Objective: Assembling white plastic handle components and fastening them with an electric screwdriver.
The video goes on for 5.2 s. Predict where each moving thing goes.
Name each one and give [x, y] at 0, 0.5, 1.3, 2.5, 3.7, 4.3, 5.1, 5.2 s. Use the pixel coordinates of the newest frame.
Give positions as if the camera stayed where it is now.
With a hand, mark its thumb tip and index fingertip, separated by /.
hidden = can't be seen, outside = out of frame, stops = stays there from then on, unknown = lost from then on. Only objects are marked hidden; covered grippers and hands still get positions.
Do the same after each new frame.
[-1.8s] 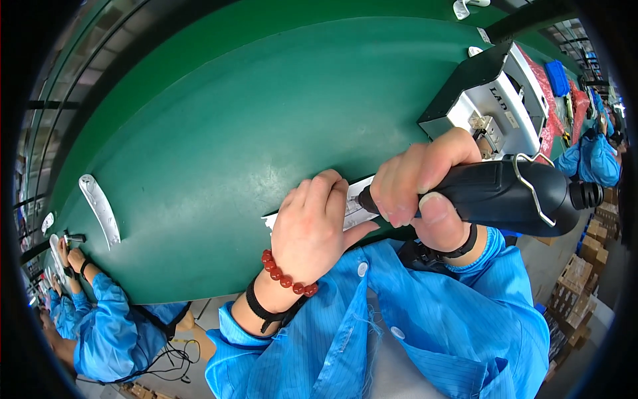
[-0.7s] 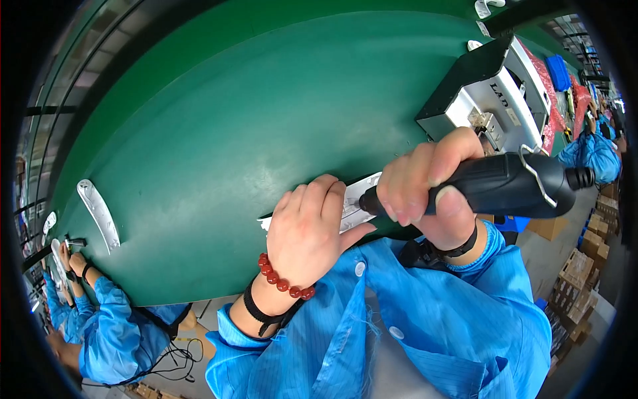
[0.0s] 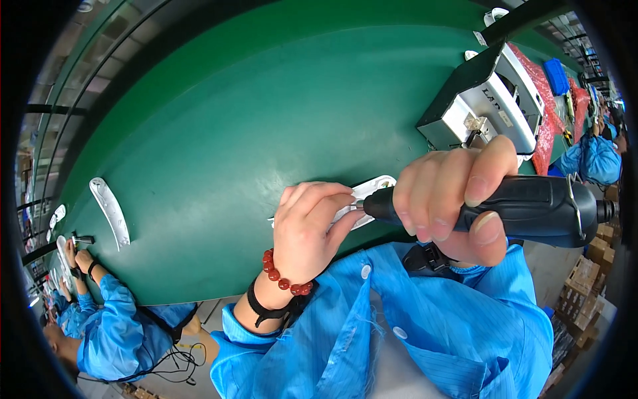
black electric screwdriver: [498, 207] [491, 202] [465, 179] [521, 348] [567, 154] [567, 184] [542, 199] [520, 210]
white plastic handle: [336, 206] [333, 209] [324, 204] outside stops
white plastic handle: [111, 211] [111, 211] [111, 211] [119, 199] [358, 208] [352, 208] stops
left hand: [354, 219]/[349, 200] [346, 214]/[348, 197] [361, 231]/[347, 181] [116, 202]/[102, 196] [356, 238]/[345, 191] [364, 237]/[354, 189] [371, 230]/[364, 187] [371, 229]/[364, 186]
right hand: [495, 234]/[482, 187] [487, 227]/[469, 181] [396, 190]/[402, 170] unknown

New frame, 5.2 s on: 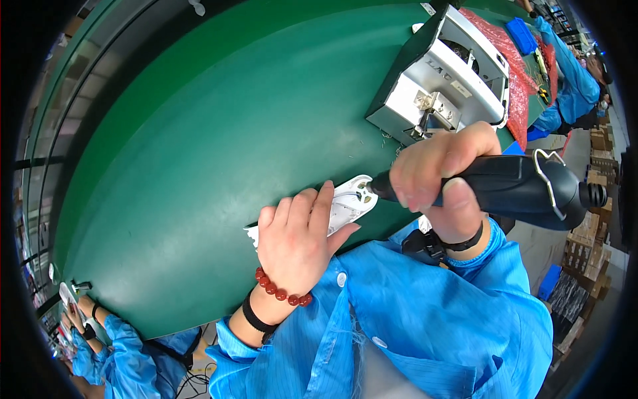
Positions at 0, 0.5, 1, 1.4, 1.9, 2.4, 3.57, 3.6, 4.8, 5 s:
black electric screwdriver: [490, 187] [472, 176] [466, 180] [466, 181] [464, 185] [463, 177] [550, 132] [549, 133] [486, 192] [488, 195]
white plastic handle: [316, 211] [312, 210] [305, 211] [303, 211] [301, 212] [301, 211] [342, 197] [342, 198] [326, 203] [324, 204]
right hand: [458, 188]/[453, 158] [420, 181]/[423, 151] [418, 185]/[420, 154] [419, 186]/[423, 155] [414, 189]/[419, 158] [413, 179]/[418, 153] [529, 113]/[530, 98] [528, 113]/[530, 98] [449, 212]/[446, 176] [453, 213]/[448, 180]

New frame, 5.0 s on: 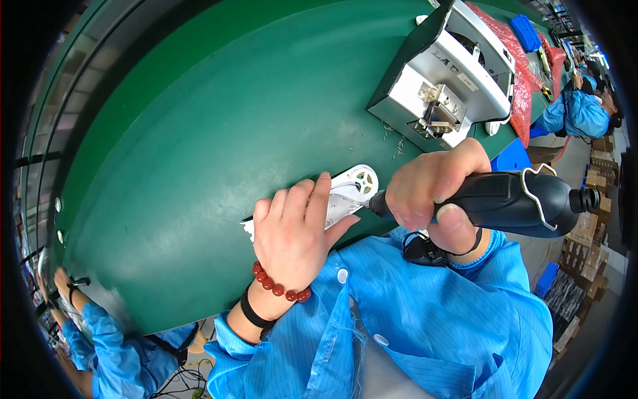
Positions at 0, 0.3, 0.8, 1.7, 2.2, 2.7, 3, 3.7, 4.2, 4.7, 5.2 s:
black electric screwdriver: [488, 201] [487, 219] [561, 167] [555, 150] [471, 200] [470, 183] [419, 180] [535, 158] [525, 146] [572, 208] [561, 149]
white plastic handle: [314, 203] [317, 201] [326, 196] [323, 198] [307, 203] [308, 202] [326, 182] outside stops
white plastic handle: hidden hidden hidden hidden hidden hidden [505, 85] [505, 85] [526, 92] [245, 192] [250, 211]
left hand: [342, 220]/[324, 178] [344, 217]/[328, 176] [339, 220]/[322, 175] [337, 219]/[313, 175] [337, 219]/[318, 177] [335, 218]/[315, 177] [309, 216]/[303, 191] [244, 32]/[239, 3] [487, 216]/[492, 193] [255, 197]/[261, 144] [268, 291]/[261, 268]
right hand: [450, 221]/[447, 183] [418, 237]/[431, 203] [568, 168]/[557, 148] [525, 131]/[525, 117] [423, 220]/[425, 168] [375, 210]/[393, 169] [329, 205]/[347, 181] [528, 140]/[524, 142] [510, 131]/[510, 134] [580, 216]/[567, 186] [533, 123]/[526, 108]

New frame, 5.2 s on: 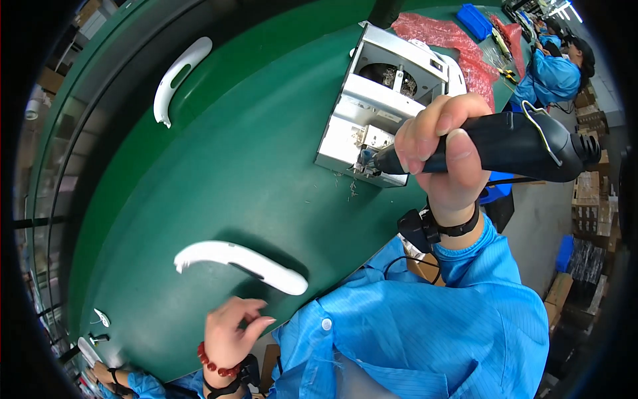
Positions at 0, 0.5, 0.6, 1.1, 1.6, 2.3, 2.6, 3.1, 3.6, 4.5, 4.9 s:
black electric screwdriver: [490, 146] [435, 173] [451, 185] [382, 261] [323, 215] [334, 202] [472, 176] [480, 149] [471, 156] [317, 275] [344, 314]
white plastic handle: [242, 260] [241, 258] [249, 258] [259, 262] [257, 256] [257, 261] [253, 266] stops
left hand: [270, 327]/[259, 307] [253, 276]/[242, 243] [264, 275]/[244, 242] [273, 262]/[264, 240] [266, 250]/[250, 242] [260, 257]/[247, 249] [253, 267]/[241, 256] [254, 265]/[244, 248] [264, 271]/[248, 247] [257, 261]/[248, 245] [259, 261]/[249, 248]
right hand: [450, 134]/[445, 120] [396, 167]/[395, 153] [433, 178]/[420, 158] [379, 275]/[359, 227] [264, 225]/[268, 197] [234, 242]/[235, 221] [494, 159]/[468, 139] [461, 134]/[449, 127] [431, 138]/[426, 135] [283, 298]/[289, 255] [280, 324]/[284, 297]

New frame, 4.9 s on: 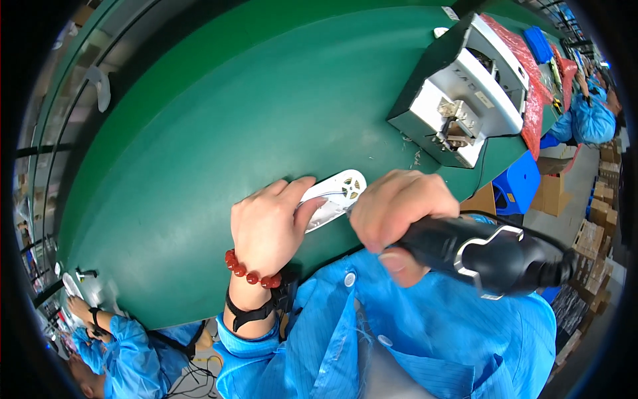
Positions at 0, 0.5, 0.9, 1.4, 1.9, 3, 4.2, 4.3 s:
black electric screwdriver: [461, 249] [565, 158] [559, 146] [545, 165] [496, 202] [435, 189] [569, 134] [569, 133]
white plastic handle: [307, 206] [327, 197] [329, 196] [318, 200] [303, 208] [298, 211] [228, 20] [228, 20]
white plastic handle: [100, 87] [100, 87] [100, 87] [100, 87] [100, 87] hidden outside outside
left hand: [315, 202]/[308, 186] [313, 199]/[306, 181] [315, 201]/[307, 183] [329, 234]/[317, 185] [339, 221]/[339, 213] [329, 226]/[298, 181] [195, 9]/outside [207, 4]/outside
right hand: [378, 263]/[392, 230] [571, 149]/[563, 133] [550, 131]/[546, 118] [555, 158]/[542, 136] [512, 230]/[488, 182] [374, 206]/[371, 163] [591, 156]/[575, 134] [584, 153]/[569, 134]

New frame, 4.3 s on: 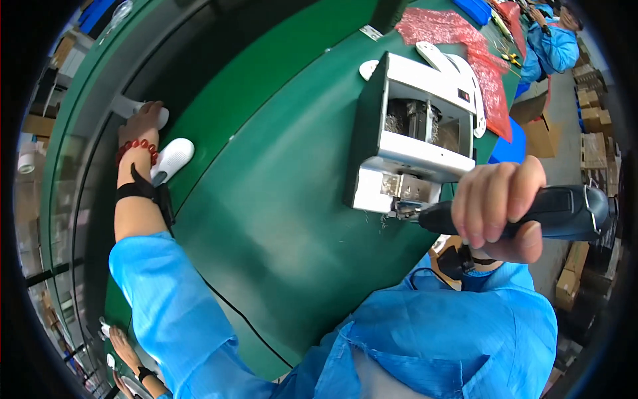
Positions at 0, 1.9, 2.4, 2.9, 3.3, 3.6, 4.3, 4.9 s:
black electric screwdriver: [520, 213] [390, 354] [393, 337] [485, 334] [485, 346] [449, 370] [375, 397] [508, 358]
white plastic handle: [140, 110] [291, 378] [290, 380] [284, 374] [285, 377] [280, 391] outside outside
left hand: [144, 131]/[150, 113] [347, 326]/[316, 306] [345, 326]/[315, 308] [316, 329]/[282, 315] [308, 339]/[275, 326] [319, 334]/[287, 322] [319, 337]/[285, 324] unknown
right hand: [536, 243]/[523, 210] [356, 365]/[354, 332] [336, 351]/[343, 323] [483, 330]/[480, 309] [463, 342]/[465, 317] [411, 367]/[422, 341] outside/[347, 375] [523, 355]/[515, 346]

